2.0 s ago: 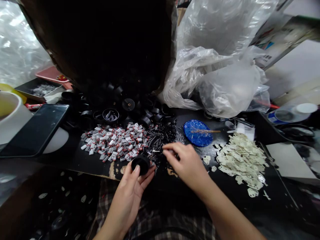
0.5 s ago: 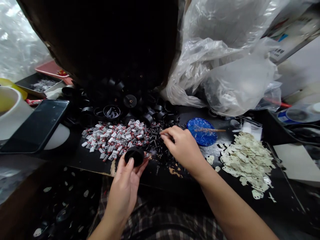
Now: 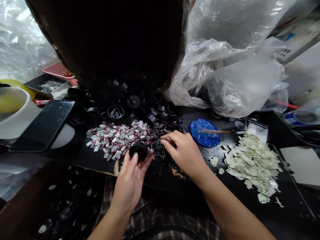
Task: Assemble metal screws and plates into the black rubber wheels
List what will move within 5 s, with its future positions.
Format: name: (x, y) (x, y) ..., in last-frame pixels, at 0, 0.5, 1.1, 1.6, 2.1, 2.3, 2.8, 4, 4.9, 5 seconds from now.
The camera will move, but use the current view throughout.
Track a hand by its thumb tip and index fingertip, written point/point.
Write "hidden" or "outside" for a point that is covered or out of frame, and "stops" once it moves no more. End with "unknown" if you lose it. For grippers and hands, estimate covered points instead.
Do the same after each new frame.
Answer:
black rubber wheel: (138, 151) (148, 158) (162, 160) (163, 159) (175, 158) (175, 159) (176, 168) (153, 167) (160, 166) (159, 167)
small metal-tipped hand tool: (171, 143) (183, 159) (222, 138) (212, 137) (218, 152) (213, 158) (209, 169) (181, 171) (190, 175) (188, 175)
grey and red insert: hidden (162, 156) (190, 141) (206, 132) (195, 149) (188, 152) (189, 166) hidden hidden hidden
left hand: (137, 152)/(140, 145) (146, 157)/(150, 150) (161, 159)/(159, 150) (163, 159)/(160, 151) (173, 157)/(176, 155) (173, 158)/(178, 156) (173, 167)/(175, 160) (152, 165)/(156, 161) (158, 166)/(160, 160) (157, 167)/(157, 159)
right hand: (162, 141)/(160, 141) (168, 155)/(165, 156) (217, 134)/(217, 136) (210, 133)/(210, 135) (201, 149)/(200, 153) (194, 153)/(193, 155) (189, 173)/(185, 165) (172, 167)/(172, 168) (178, 169)/(177, 168) (178, 170)/(175, 168)

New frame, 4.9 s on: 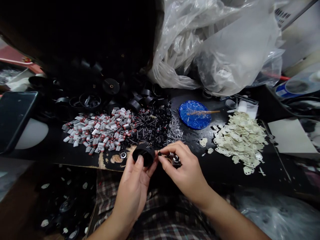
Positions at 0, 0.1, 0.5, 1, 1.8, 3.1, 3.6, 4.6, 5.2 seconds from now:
black rubber wheel: (143, 155) (143, 156) (150, 163) (149, 167) (144, 157) (151, 155) (158, 155) (165, 156) (167, 156)
small metal-tipped hand tool: (174, 159) (172, 160) (178, 163) (179, 174) (170, 158) (175, 149) (181, 158) (176, 167) (221, 152)
left hand: (141, 155)/(143, 149) (140, 156)/(141, 148) (145, 161)/(148, 153) (146, 162)/(151, 156) (141, 154)/(144, 149) (149, 155)/(151, 149) (158, 155)/(160, 151) (165, 165)/(164, 152) (162, 159)/(160, 151)
right hand: (162, 156)/(161, 154) (162, 156)/(159, 155) (162, 161)/(159, 160) (161, 170)/(159, 171) (169, 164)/(161, 154) (176, 150)/(178, 152) (172, 157)/(173, 159) (174, 160)/(171, 164) (214, 151)/(209, 145)

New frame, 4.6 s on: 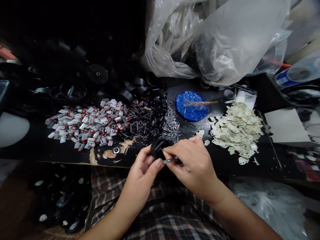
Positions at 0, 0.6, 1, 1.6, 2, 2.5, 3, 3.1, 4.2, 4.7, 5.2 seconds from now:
black rubber wheel: (160, 150) (162, 150) (162, 147) (160, 147) (162, 150) (163, 151) (159, 158) (152, 163) hidden hidden hidden
black rubber wheel: (73, 91) (73, 91) (73, 91) (73, 91) (73, 91) (73, 91) (73, 91) (73, 91) (133, 156) (103, 142) (112, 145)
small metal-tipped hand tool: (171, 161) (218, 144) (188, 158) (180, 164) (181, 168) (180, 169) (177, 173) (173, 179) (148, 150) (141, 144) (135, 139)
cream teardrop plate: hidden (210, 140) (174, 150) (165, 153) (166, 155) (166, 156) (161, 159) (154, 168) hidden hidden hidden
left hand: (160, 159)/(159, 146) (157, 153)/(156, 145) (156, 151)/(162, 146) (157, 154)/(157, 143) (160, 158)/(160, 147) (163, 160)/(161, 149) (158, 160)/(157, 157) (145, 169)/(146, 164) (133, 168)/(128, 142) (90, 142)/(90, 135) (100, 145)/(103, 137)
right hand: (169, 154)/(166, 158) (211, 143)/(206, 137) (181, 154)/(175, 153) (172, 156)/(165, 158) (172, 158)/(168, 160) (174, 159)/(168, 161) (166, 167)/(162, 172) (161, 176)/(157, 181) (135, 152)/(134, 152) (118, 121)/(117, 120) (124, 142)/(119, 140)

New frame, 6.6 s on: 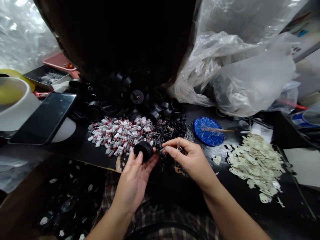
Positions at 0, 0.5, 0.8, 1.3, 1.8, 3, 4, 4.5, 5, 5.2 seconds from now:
black rubber wheel: (143, 151) (155, 158) (167, 159) (167, 159) (175, 157) (180, 182) (165, 163) (164, 163) (169, 168) (170, 170)
small metal-tipped hand tool: (180, 149) (185, 159) (232, 144) (215, 132) (225, 146) (203, 179) (188, 170) (190, 174) (204, 179) (195, 177)
grey and red insert: (161, 151) (167, 155) (186, 141) (206, 126) (202, 141) hidden hidden hidden hidden hidden
left hand: (141, 151)/(145, 146) (153, 158)/(151, 150) (164, 159)/(162, 152) (165, 157)/(162, 151) (171, 156)/(172, 152) (172, 183)/(177, 178) (163, 161)/(164, 156) (161, 162)/(162, 156) (163, 164)/(166, 158) (164, 165)/(165, 160)
right hand: (165, 147)/(162, 146) (170, 158)/(170, 157) (216, 140)/(217, 141) (212, 130)/(212, 131) (209, 141)/(209, 144) (187, 185)/(187, 188) (178, 167)/(178, 170) (181, 169)/(177, 167) (184, 171)/(182, 169) (183, 171)/(181, 171)

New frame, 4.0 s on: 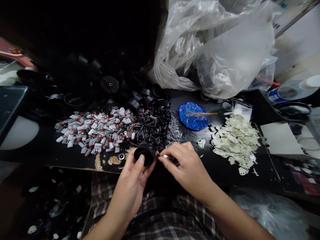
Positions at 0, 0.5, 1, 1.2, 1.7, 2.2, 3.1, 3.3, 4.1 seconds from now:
black rubber wheel: (144, 155) (143, 156) (148, 161) (149, 163) (149, 163) (150, 163) (147, 180) (148, 161) (150, 157)
small metal-tipped hand tool: (171, 159) (172, 162) (183, 166) (175, 166) (179, 170) (176, 173) (173, 181) (180, 152) (178, 161)
left hand: (143, 153)/(145, 147) (141, 155)/(143, 148) (144, 157)/(147, 150) (145, 158)/(147, 152) (146, 158)/(150, 153) (148, 158)/(151, 151) (144, 174)/(149, 165) (142, 160)/(145, 151) (149, 155)/(148, 147)
right hand: (161, 157)/(161, 160) (163, 159)/(159, 157) (164, 161)/(162, 160) (163, 162)/(161, 161) (164, 165)/(163, 167) (163, 164)/(159, 166) (174, 180)/(167, 187) (177, 158)/(174, 158) (167, 158)/(165, 160)

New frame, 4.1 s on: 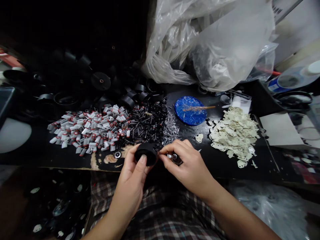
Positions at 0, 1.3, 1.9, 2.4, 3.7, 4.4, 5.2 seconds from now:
black rubber wheel: (146, 155) (157, 151) (151, 147) (154, 150) hidden hidden hidden
black rubber wheel: hidden hidden hidden hidden hidden (66, 118) (103, 153)
small metal-tipped hand tool: (174, 158) (204, 139) (177, 159) (173, 166) (151, 175) (154, 165) (134, 136)
cream teardrop plate: (199, 138) (198, 137) (163, 154) (158, 155) hidden hidden hidden
left hand: (144, 153)/(143, 145) (154, 156)/(150, 149) (147, 153)/(152, 147) (152, 157)/(150, 148) (51, 205)/(43, 193) (79, 134)/(75, 122) (101, 153)/(104, 144)
right hand: (163, 155)/(161, 157) (203, 138)/(197, 135) (163, 160)/(164, 159) (165, 159)/(158, 158) (136, 181)/(129, 185) (134, 166)/(132, 162) (128, 139)/(128, 140)

